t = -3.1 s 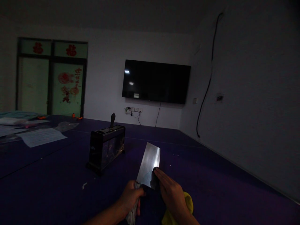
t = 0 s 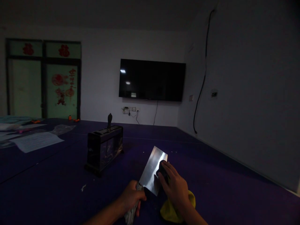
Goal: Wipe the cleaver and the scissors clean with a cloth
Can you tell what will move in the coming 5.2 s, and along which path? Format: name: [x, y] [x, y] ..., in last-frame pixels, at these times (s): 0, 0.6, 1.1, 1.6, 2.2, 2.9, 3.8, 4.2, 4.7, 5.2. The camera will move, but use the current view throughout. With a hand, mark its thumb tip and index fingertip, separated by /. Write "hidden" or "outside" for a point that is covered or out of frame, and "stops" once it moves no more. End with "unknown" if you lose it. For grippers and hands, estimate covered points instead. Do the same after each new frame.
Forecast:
steel cleaver with pale handle: [150, 175] [149, 175] [150, 175] [149, 174] [151, 178] [152, 178] [148, 173] [146, 172] [149, 174] [144, 169]
left hand: [144, 198]/[142, 192] [144, 197]/[142, 193] [144, 198]/[142, 192] [144, 195]/[142, 191] [144, 200]/[143, 191] [144, 200]/[143, 191] [147, 193]/[144, 190] [144, 193]/[143, 189] [144, 195]/[142, 190] [142, 188]/[142, 185]
right hand: [161, 175]/[161, 164] [166, 175]/[159, 165] [170, 171]/[165, 160] [167, 176]/[159, 165] [173, 172]/[167, 160] [172, 172]/[167, 160] [162, 184]/[150, 173] [161, 186]/[148, 176] [164, 180]/[154, 167] [160, 189]/[145, 179]

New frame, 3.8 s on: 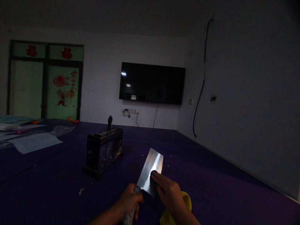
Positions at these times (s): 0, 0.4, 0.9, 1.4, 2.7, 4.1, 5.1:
steel cleaver with pale handle: [147, 176] [146, 175] [148, 177] [143, 172] [145, 172] [151, 180] [152, 183]
left hand: [146, 197]/[143, 194] [143, 197]/[142, 193] [143, 200]/[141, 194] [141, 192]/[141, 189] [142, 194]/[143, 191] [144, 203]/[142, 195] [142, 208]/[142, 196]
right hand: [161, 188]/[150, 176] [160, 190]/[147, 180] [163, 184]/[153, 170] [159, 193]/[145, 183] [158, 196]/[144, 184] [166, 181]/[158, 169] [172, 175]/[166, 164]

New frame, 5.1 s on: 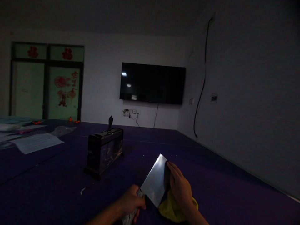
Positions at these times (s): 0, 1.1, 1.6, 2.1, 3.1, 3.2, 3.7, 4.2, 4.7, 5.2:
steel cleaver with pale handle: [153, 183] [148, 175] [150, 177] [149, 177] [149, 178] [149, 178] [150, 177] [150, 179] stops
left hand: [143, 207]/[143, 196] [143, 198]/[143, 191] [143, 200]/[143, 192] [147, 199]/[144, 192] [144, 200]/[143, 194] [145, 199]/[143, 194] [144, 202]/[144, 201] [144, 203]/[144, 195] [146, 203]/[144, 195] [146, 206]/[146, 202]
right hand: [173, 175]/[167, 164] [160, 193]/[147, 182] [161, 189]/[149, 179] [161, 188]/[149, 178] [160, 189]/[148, 177] [160, 188]/[149, 176] [155, 198]/[141, 187] [160, 187]/[148, 177] [158, 184]/[148, 175] [153, 189]/[144, 181]

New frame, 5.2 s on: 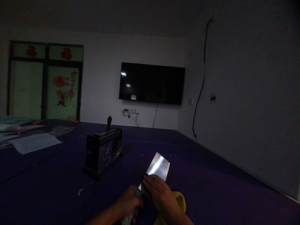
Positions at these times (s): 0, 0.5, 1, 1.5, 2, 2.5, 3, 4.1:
steel cleaver with pale handle: [150, 180] [152, 183] [152, 184] [155, 190] [153, 188] [153, 186] [153, 185] [151, 184]
yellow and dark gray cloth: [170, 206] [171, 205] [170, 204] [179, 202] [178, 202] stops
left hand: [144, 206]/[144, 202] [141, 208]/[142, 196] [141, 209]/[141, 196] [141, 216]/[142, 202] [142, 214]/[142, 203] [143, 211]/[142, 199] [141, 212]/[141, 198] [141, 209]/[141, 196]
right hand: [151, 189]/[142, 182] [163, 178]/[156, 164] [163, 180]/[153, 169] [174, 173]/[164, 161] [170, 176]/[160, 163] [167, 177]/[156, 167] [171, 176]/[162, 164] [172, 176]/[165, 165]

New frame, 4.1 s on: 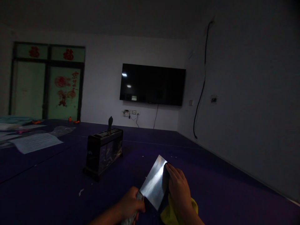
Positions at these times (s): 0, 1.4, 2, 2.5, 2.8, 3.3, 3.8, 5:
steel cleaver with pale handle: [152, 185] [151, 184] [151, 184] [147, 179] [147, 177] [150, 181] [149, 179] [146, 176]
left hand: [141, 211]/[142, 197] [142, 210]/[141, 197] [143, 210]/[142, 198] [141, 201]/[141, 192] [142, 200]/[142, 192] [142, 205]/[142, 196] [143, 201]/[143, 194] [144, 195]/[142, 192]
right hand: [173, 177]/[166, 166] [166, 180]/[155, 170] [168, 179]/[159, 168] [159, 187]/[146, 179] [154, 190]/[142, 186] [161, 185]/[149, 176] [155, 191]/[143, 185] [155, 191]/[143, 185]

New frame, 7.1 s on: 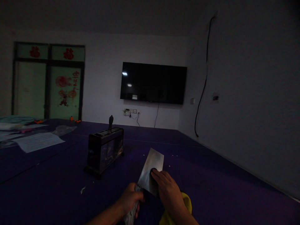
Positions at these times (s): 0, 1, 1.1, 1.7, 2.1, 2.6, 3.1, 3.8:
steel cleaver with pale handle: [148, 176] [145, 173] [145, 173] [143, 172] [146, 175] [150, 178] [149, 177] [130, 161]
left hand: [144, 196]/[142, 192] [140, 192]/[140, 189] [141, 192]/[141, 190] [140, 191]/[140, 189] [141, 194]/[141, 191] [142, 200]/[142, 193] [141, 199]/[141, 192] [136, 177]/[134, 182]
right hand: [162, 183]/[150, 173] [161, 185]/[148, 177] [161, 186]/[148, 177] [161, 188]/[147, 179] [164, 184]/[152, 173] [167, 179]/[158, 168] [175, 177]/[168, 165] [147, 201]/[142, 194]

